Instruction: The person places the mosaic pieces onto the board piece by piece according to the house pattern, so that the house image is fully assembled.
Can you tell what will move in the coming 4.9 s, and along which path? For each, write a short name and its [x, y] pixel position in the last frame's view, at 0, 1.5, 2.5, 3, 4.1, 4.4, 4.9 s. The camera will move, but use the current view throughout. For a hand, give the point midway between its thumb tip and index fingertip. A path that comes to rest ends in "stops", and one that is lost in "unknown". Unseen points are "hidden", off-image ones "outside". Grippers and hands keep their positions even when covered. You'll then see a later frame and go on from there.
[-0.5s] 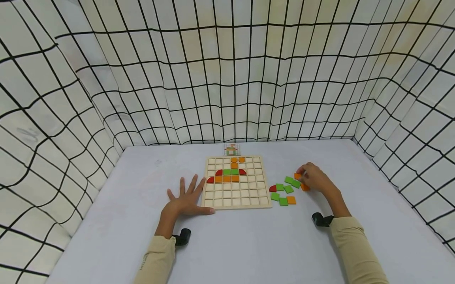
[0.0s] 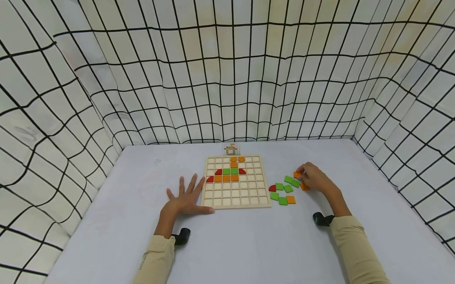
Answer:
orange square tile: [297, 175] [276, 174] [249, 177] [244, 177] stops
right hand: [289, 176] [266, 175] [239, 177] [235, 177] [234, 178] [235, 177] [239, 177]

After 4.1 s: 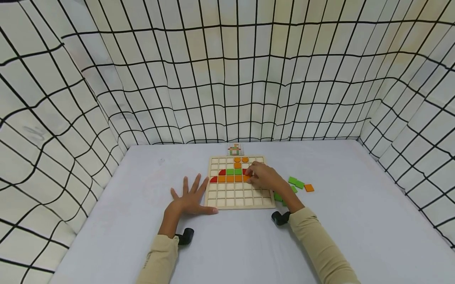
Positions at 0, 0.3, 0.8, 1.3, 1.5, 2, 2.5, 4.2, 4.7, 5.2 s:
red quarter-circle tile: [276, 190] [276, 190] [276, 190] [276, 190] [276, 190] [276, 189] [277, 185] [270, 179] [259, 178] [255, 177]
right hand: [238, 178] [238, 177] [243, 178] [257, 181] [264, 183] [268, 189] [269, 185] [258, 181] [248, 180] [244, 178]

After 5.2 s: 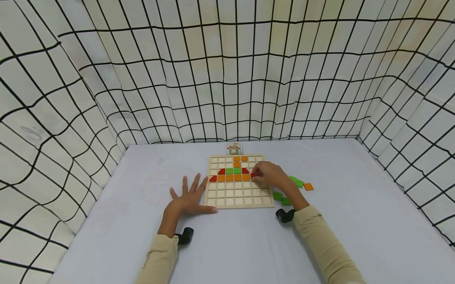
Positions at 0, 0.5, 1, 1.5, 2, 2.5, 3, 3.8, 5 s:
right hand: [244, 177] [243, 178] [244, 178] [245, 178] [253, 175] [270, 174] [282, 176] stops

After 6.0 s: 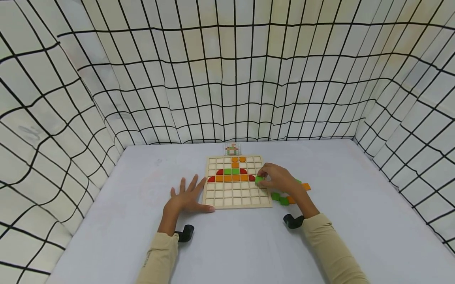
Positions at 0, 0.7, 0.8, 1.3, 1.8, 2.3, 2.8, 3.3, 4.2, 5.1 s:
green square tile: [259, 180] [238, 183] [235, 184] [226, 185] [222, 186] stops
right hand: [249, 181] [229, 184] [227, 184] [218, 186] [212, 185] [211, 185] [211, 185] [211, 185] [214, 182] [239, 172]

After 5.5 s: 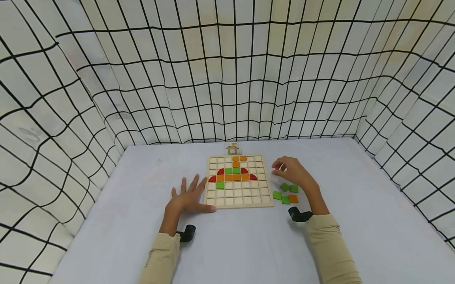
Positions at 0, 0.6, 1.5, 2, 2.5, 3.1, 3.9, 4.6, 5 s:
green square tile: [298, 181] [297, 181] [298, 181] [298, 181] [295, 179] [282, 178] [259, 181] [249, 184] [247, 184]
right hand: [263, 171] [286, 179] [289, 181] [290, 182] [286, 179] [273, 179] [250, 182] [239, 184] [238, 184]

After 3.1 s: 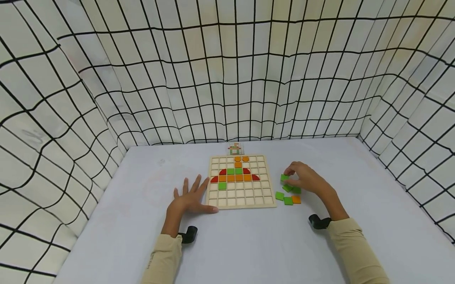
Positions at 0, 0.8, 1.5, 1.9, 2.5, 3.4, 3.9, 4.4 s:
green square tile: [284, 178] [261, 182] [251, 185] stops
right hand: [275, 179] [252, 183] [241, 185] [240, 185] [239, 185] [242, 185] [251, 184] [264, 191]

